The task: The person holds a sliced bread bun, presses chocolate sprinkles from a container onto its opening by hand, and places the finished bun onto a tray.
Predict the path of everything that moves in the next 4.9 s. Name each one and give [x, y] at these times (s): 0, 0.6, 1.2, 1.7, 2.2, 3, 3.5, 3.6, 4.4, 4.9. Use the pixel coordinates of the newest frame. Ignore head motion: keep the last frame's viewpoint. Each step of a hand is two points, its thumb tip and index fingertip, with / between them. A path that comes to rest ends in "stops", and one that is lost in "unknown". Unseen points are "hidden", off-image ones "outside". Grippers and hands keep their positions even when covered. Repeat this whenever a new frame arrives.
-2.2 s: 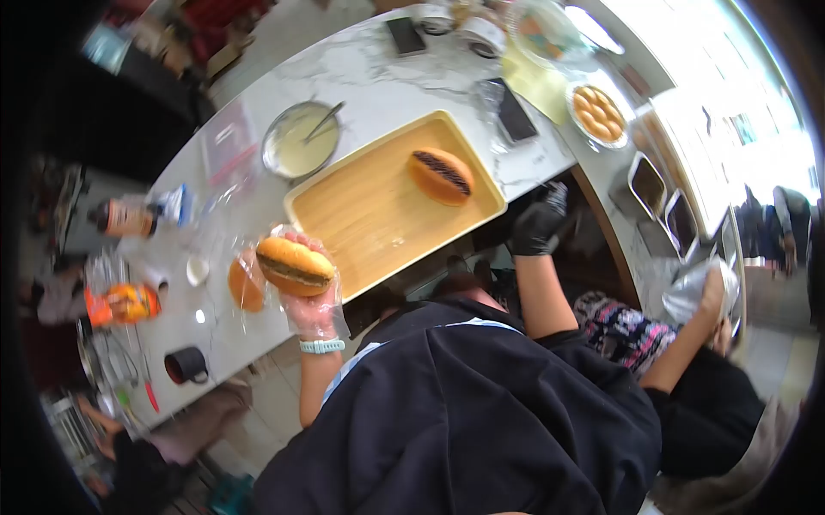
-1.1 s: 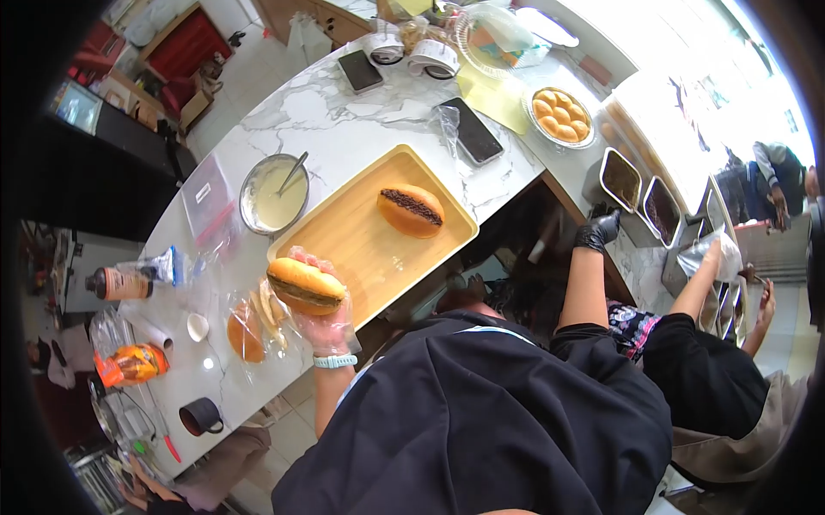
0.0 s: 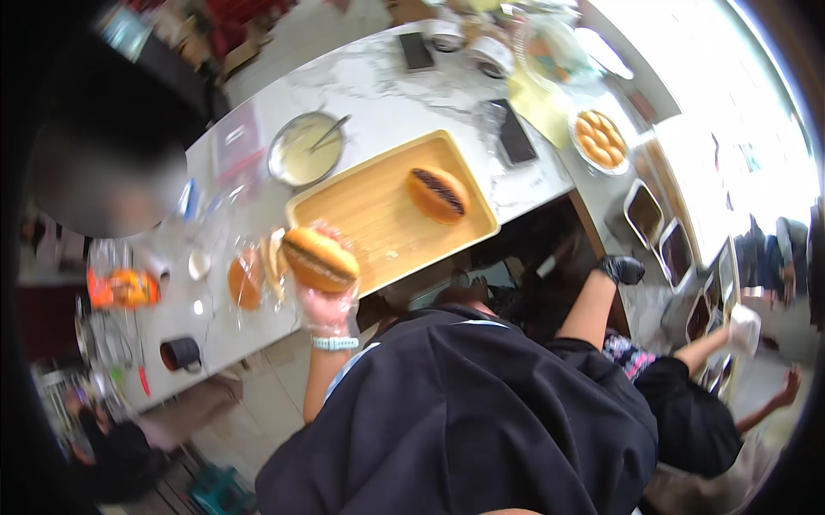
sliced bread bun: [321, 259] [340, 247] [346, 232] [310, 265] [250, 326] [239, 312] [253, 275] [261, 270] [283, 256] [285, 260]
metal container of chocolate sprinkles: [672, 255] [672, 255] [700, 263] [645, 165] [350, 207] [346, 215] stops
left hand: [294, 255]/[312, 228] [324, 241]/[340, 216] [323, 222]/[344, 198] [285, 259]/[302, 234] [229, 329]/[233, 303] [207, 323]/[219, 288] [214, 294]/[233, 251] [226, 288]/[238, 244] [304, 269]/[260, 240] [304, 276]/[263, 250]
right hand: [654, 249]/[641, 241] [671, 274]/[660, 275] [699, 287]/[691, 290] [683, 206]/[686, 197] [381, 194]/[378, 196] [325, 240]/[301, 244] [340, 220]/[318, 218] [343, 227]/[321, 228] [294, 224]/[288, 226] [308, 215]/[300, 218]

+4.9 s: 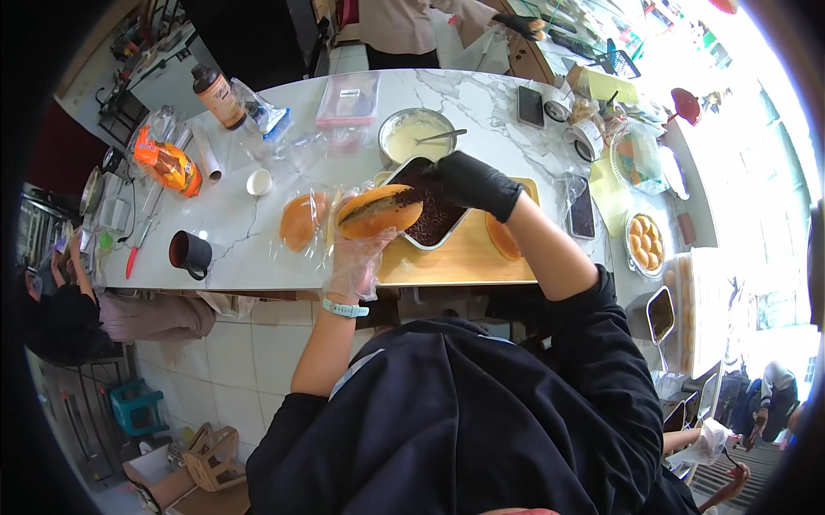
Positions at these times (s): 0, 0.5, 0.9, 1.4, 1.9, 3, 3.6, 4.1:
sliced bread bun: [380, 211] [388, 211] [386, 210] [390, 208] [396, 204] stops
left hand: [391, 233]/[363, 193] [404, 233]/[372, 189] [404, 228]/[370, 190] [405, 230]/[373, 190] [411, 217]/[381, 175] [403, 216]/[375, 182] [401, 217]/[377, 183] [415, 223]/[384, 180]
right hand: [424, 185]/[413, 184] [415, 189]/[403, 188] [419, 186]/[403, 186] [427, 179]/[415, 173] [400, 181]/[386, 183] [395, 186]/[377, 187] [401, 184]/[370, 193] [436, 190]/[414, 182]

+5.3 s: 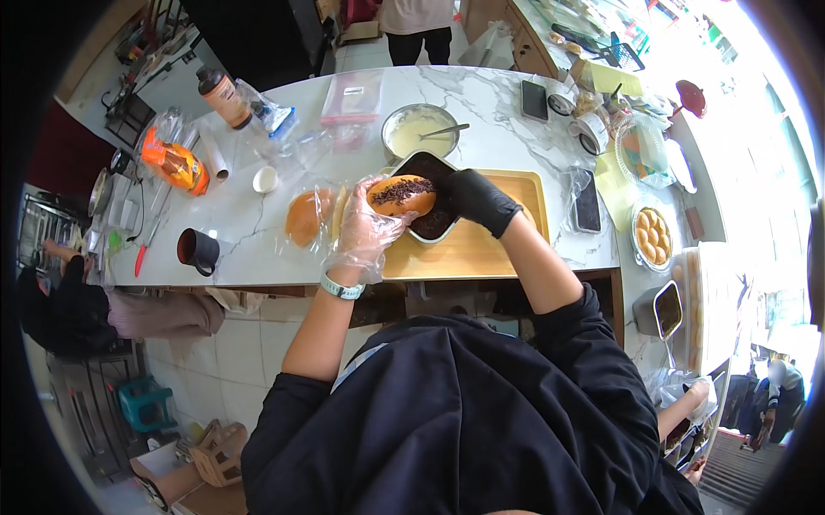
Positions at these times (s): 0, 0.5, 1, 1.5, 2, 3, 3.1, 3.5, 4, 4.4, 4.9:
sliced bread bun: [401, 196] [406, 199] [406, 199] [406, 197] [406, 199] [404, 184] [406, 180] [414, 177] [416, 170] stops
left hand: [414, 217]/[382, 180] [414, 218]/[387, 179] [416, 218]/[387, 180] [420, 220]/[389, 181] [419, 225]/[390, 179] [409, 202]/[373, 164] [408, 200]/[371, 160] [433, 202]/[418, 166] [426, 203]/[427, 165] [418, 193]/[423, 166] [421, 206]/[424, 171]
right hand: [439, 194]/[436, 193] [408, 183]/[400, 180] [421, 179]/[398, 181] [446, 186]/[445, 184] [436, 182]/[425, 177] [444, 178]/[427, 171] [446, 178]/[428, 172] [448, 178]/[430, 168] [445, 163]/[432, 160] stops

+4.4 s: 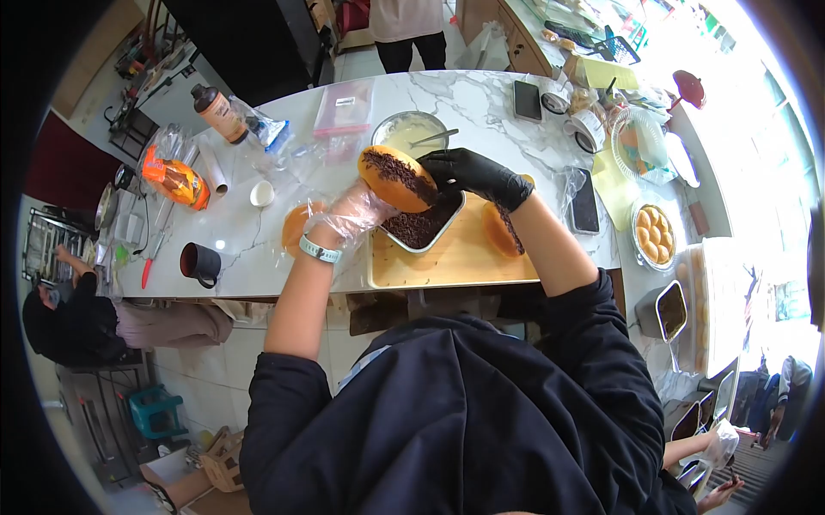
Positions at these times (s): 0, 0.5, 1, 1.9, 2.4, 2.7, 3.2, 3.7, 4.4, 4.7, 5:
sliced bread bun: [398, 179] [395, 181] [384, 184] [383, 198] [378, 191] [374, 192] [380, 199] stops
left hand: [402, 203]/[407, 175] [404, 216]/[407, 181] [372, 194]/[388, 161] [346, 175]/[384, 158] [339, 178]/[377, 161] [342, 180]/[375, 159] [340, 173]/[380, 157] [349, 168]/[387, 154] stops
right hand: [428, 171]/[415, 168] [426, 169]/[413, 169] [422, 170]/[409, 170] [386, 197]/[378, 158] [370, 223]/[357, 177] [362, 226]/[352, 177] [386, 196]/[369, 159] [376, 213]/[372, 163] [413, 171]/[406, 161] [398, 185]/[383, 158] [393, 199]/[370, 166]

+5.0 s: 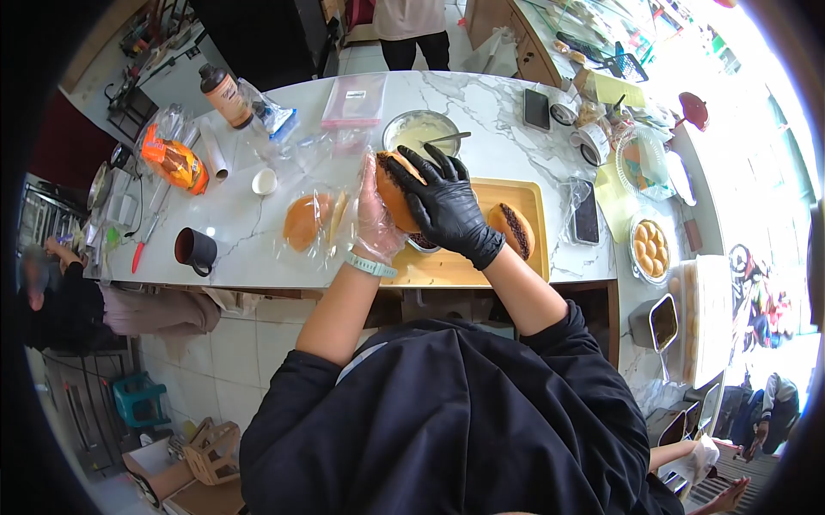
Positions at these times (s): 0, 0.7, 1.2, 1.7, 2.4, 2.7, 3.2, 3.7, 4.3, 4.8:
left hand: [366, 157]/[404, 149] [369, 156]/[406, 147] [365, 156]/[404, 148] [361, 154]/[402, 148] [364, 154]/[401, 152] [365, 154]/[400, 154] [362, 148]/[400, 147] [357, 148]/[395, 144] [344, 175]/[376, 160] [338, 182]/[373, 168]
right hand: [411, 198]/[391, 162] [417, 189]/[399, 152] [417, 179]/[400, 147] [423, 201]/[409, 161] [439, 180]/[432, 163] [431, 178]/[413, 163] [403, 217]/[395, 177] [404, 209]/[402, 165] [429, 191]/[423, 169] [422, 183]/[413, 167]

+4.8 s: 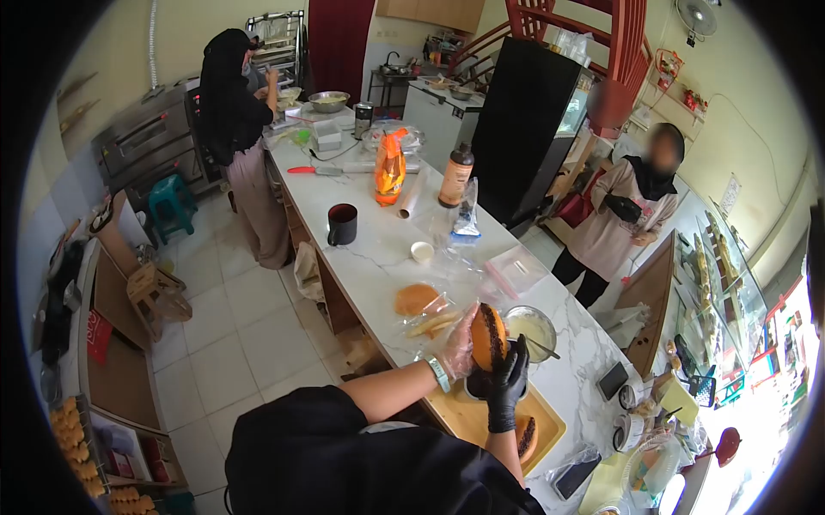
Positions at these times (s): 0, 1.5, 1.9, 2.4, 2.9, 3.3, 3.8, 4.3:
right hand: [512, 353]/[516, 340] [511, 351]/[518, 338] [508, 355]/[526, 339] [502, 358]/[519, 344] [513, 357]/[520, 344] [505, 357]/[517, 343] [512, 362]/[518, 345] [490, 371]/[518, 340]

